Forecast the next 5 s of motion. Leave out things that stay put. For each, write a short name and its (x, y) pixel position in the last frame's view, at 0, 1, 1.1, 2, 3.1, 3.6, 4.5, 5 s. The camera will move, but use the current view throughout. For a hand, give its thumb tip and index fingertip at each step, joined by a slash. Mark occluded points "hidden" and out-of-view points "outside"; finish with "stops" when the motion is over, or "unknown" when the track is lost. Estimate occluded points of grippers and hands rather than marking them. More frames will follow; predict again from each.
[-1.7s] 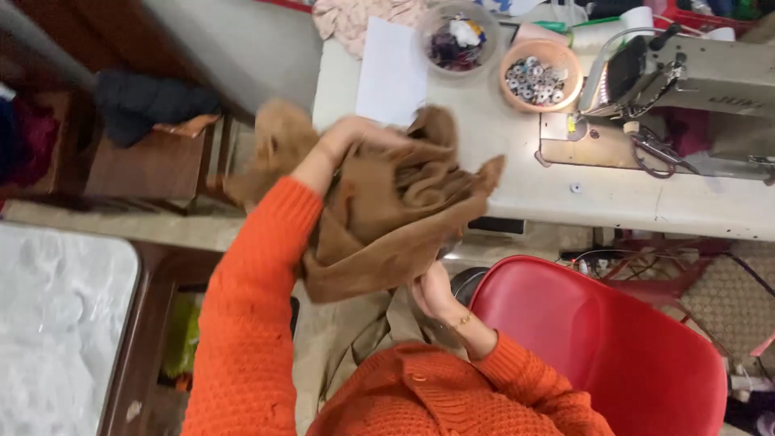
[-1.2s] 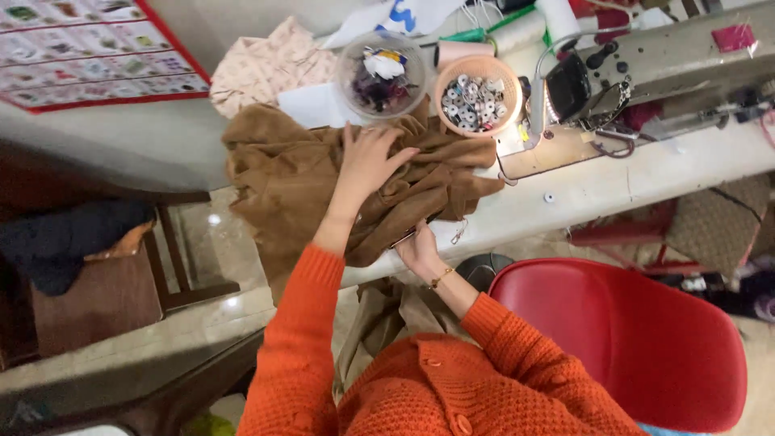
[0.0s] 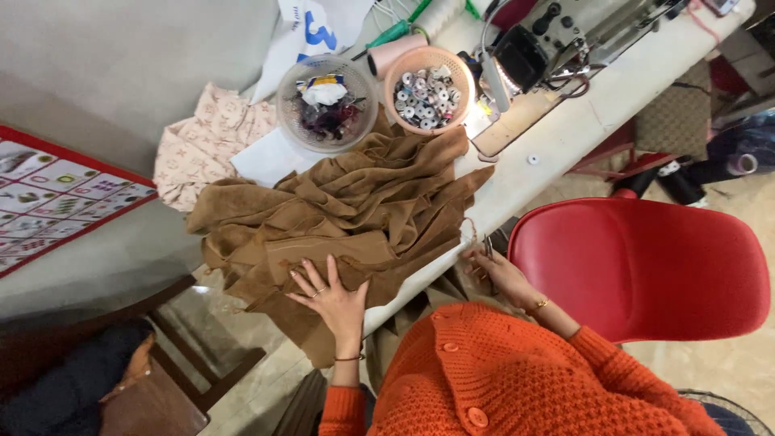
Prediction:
brown fabric garment: (333, 230) (339, 230) (343, 226) (357, 223) (334, 228) (339, 230) (346, 232) (346, 232)
metal thread snips: (488, 252) (518, 196) (526, 178) (561, 225) hidden (547, 174) (527, 160) (535, 161)
left hand: (368, 283)/(331, 253) (374, 270)/(329, 249) (376, 267)/(329, 248) (382, 267)/(339, 251) (366, 274)/(321, 255) unknown
right hand: (470, 252)/(461, 257) (522, 202)/(517, 181) (530, 189)/(525, 157) (560, 219)/(546, 212) unknown

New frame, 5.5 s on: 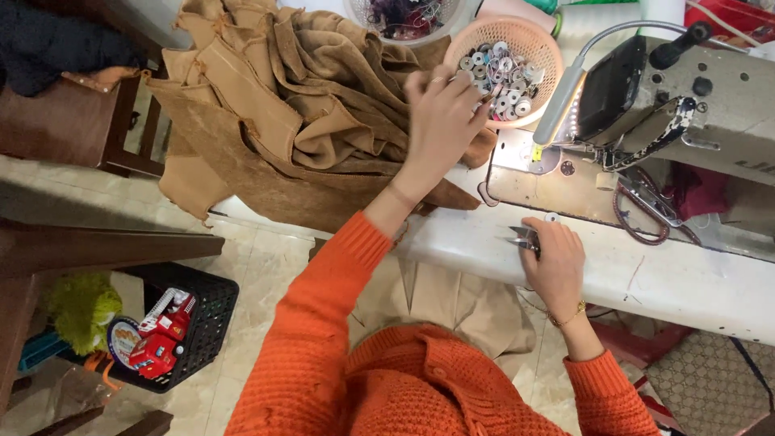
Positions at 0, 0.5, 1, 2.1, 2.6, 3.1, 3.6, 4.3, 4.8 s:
brown fabric garment: (303, 115) (305, 114) (305, 92) (344, 116) (339, 123) (343, 123) (337, 127) stops
metal thread snips: (526, 239) (524, 240) (469, 156) (552, 183) (542, 172) (548, 169) (548, 198) (753, 271) (736, 273)
small metal bobbin: hidden hidden hidden hidden hidden hidden hidden (746, 257) (728, 252)
left hand: (487, 100)/(475, 99) (405, 127)/(402, 125) (410, 122)/(406, 120) (488, 169)/(487, 163) (486, 168)/(484, 163) (486, 158)/(483, 153) (506, 174)/(507, 166) (550, 330)/(576, 330) unknown
right hand: (529, 240)/(525, 224) (522, 235)/(523, 222) (471, 156)/(478, 134) (550, 173)/(553, 168) (523, 159)/(538, 171) (526, 163)/(543, 183) (530, 178)/(538, 161) (744, 251)/(755, 264) (718, 257)/(743, 250)

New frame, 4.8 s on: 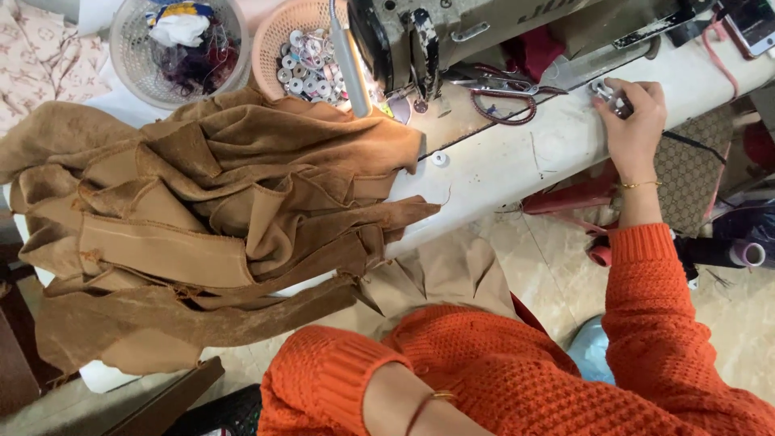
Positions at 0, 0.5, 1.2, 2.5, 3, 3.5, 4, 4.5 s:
brown fabric garment: (212, 218) (212, 218) (204, 217) (189, 253) (219, 279) stops
metal thread snips: (615, 101) (610, 105) (362, 139) (263, 166) (541, 207) (519, 172) (546, 177) (538, 206)
pale plastic basket of thread scraps: (180, 48) (180, 48) (180, 48) (151, 169) (475, 152) (464, 119) (488, 118) (473, 153)
small metal bobbin: (440, 159) (440, 159) (440, 159) (440, 159) (440, 159) (440, 159) (388, 132) (327, 101)
right hand: (594, 96)/(607, 78) (600, 99)/(602, 94) (361, 140)/(337, 107) (256, 183)/(233, 171) (511, 203)/(524, 190) (494, 171)/(501, 158) (520, 171)/(531, 161) (510, 204)/(516, 189)

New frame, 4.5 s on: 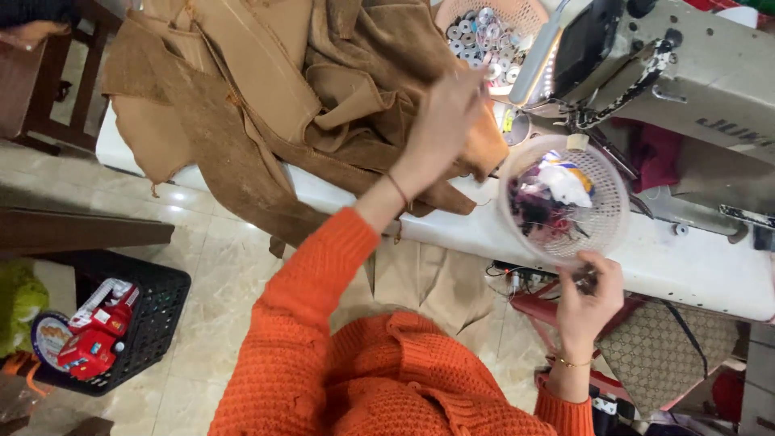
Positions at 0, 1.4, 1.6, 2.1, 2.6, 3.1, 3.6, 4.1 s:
brown fabric garment: (303, 97) (303, 97) (303, 97) (303, 97) (303, 97) (303, 97) (305, 123) (302, 129)
metal thread snips: (586, 279) (426, 236) (425, 234) (411, 239) (389, 232) (416, 245) (444, 257) (447, 248)
pale plastic basket of thread scraps: (563, 200) (550, 187) stops
left hand: (492, 99)/(493, 88) (391, 273)/(403, 275) (395, 256)/(384, 242) (387, 266)/(387, 267) (388, 271)/(387, 271) (515, 212)/(524, 204) (419, 225)/(411, 191) (412, 212)/(411, 213)
right hand: (560, 263)/(579, 252) (420, 244)/(428, 228) (419, 244)/(428, 228) (412, 246)/(419, 233) (388, 244)/(402, 240) (424, 264)/(433, 264) (426, 266)/(439, 248) (431, 254)/(439, 238)

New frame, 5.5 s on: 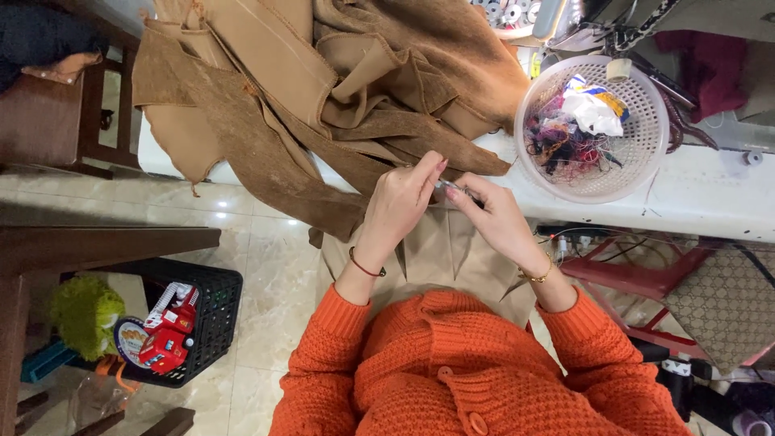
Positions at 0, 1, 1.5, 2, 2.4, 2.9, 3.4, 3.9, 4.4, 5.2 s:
brown fabric garment: (327, 97) (320, 95) (323, 91) (327, 81) (334, 60) (338, 56) (318, 101) (333, 102) (337, 76) (403, 67)
metal thread snips: (458, 191) (493, 206) (517, 216) (525, 213) (541, 201) (548, 208) (510, 220) (443, 225) (445, 227) (482, 220)
left hand: (440, 168)/(442, 170) (515, 127)/(521, 119) (493, 176)/(486, 174) (505, 172)/(504, 170) (529, 155)/(530, 154) (531, 152)/(536, 147) (392, 209)/(394, 200) (230, 173)/(190, 177) (248, 43)/(158, 45) outside
right hand: (445, 193)/(446, 198) (482, 215)/(484, 204) (518, 191)/(498, 194) (526, 185)/(508, 191) (549, 173)/(527, 179) (559, 170)/(543, 180) (517, 194)/(505, 194) (443, 213)/(434, 212) (437, 213)/(432, 216) (476, 205)/(467, 205)

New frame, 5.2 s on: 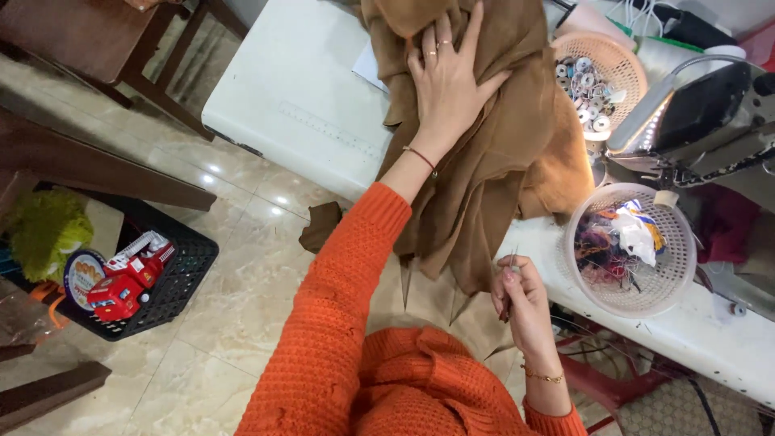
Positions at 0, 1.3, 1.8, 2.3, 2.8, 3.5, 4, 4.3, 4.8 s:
brown fabric garment: (478, 127) (470, 172) (470, 172) (472, 166) (471, 157) (471, 157) (471, 157) (471, 157) (472, 138)
metal thread snips: (509, 285) (412, 284) (396, 265) (425, 253) (404, 272) (384, 268) (443, 298) stops
left hand: (509, 67)/(475, 3) (386, 259)/(389, 255) (383, 276)/(386, 273) (391, 240)/(387, 241) (369, 282)/(372, 284) (375, 306)/(378, 306) (621, 261)/(630, 256) (623, 231)/(621, 237) (514, 89)/(514, 62)
right hand: (508, 269)/(498, 266) (405, 298)/(410, 278) (398, 274)/(402, 268) (417, 261)/(426, 245) (402, 281)/(406, 266) (387, 279)/(391, 271) (433, 302)/(441, 294) (445, 305)/(454, 290) (443, 307)/(451, 299)

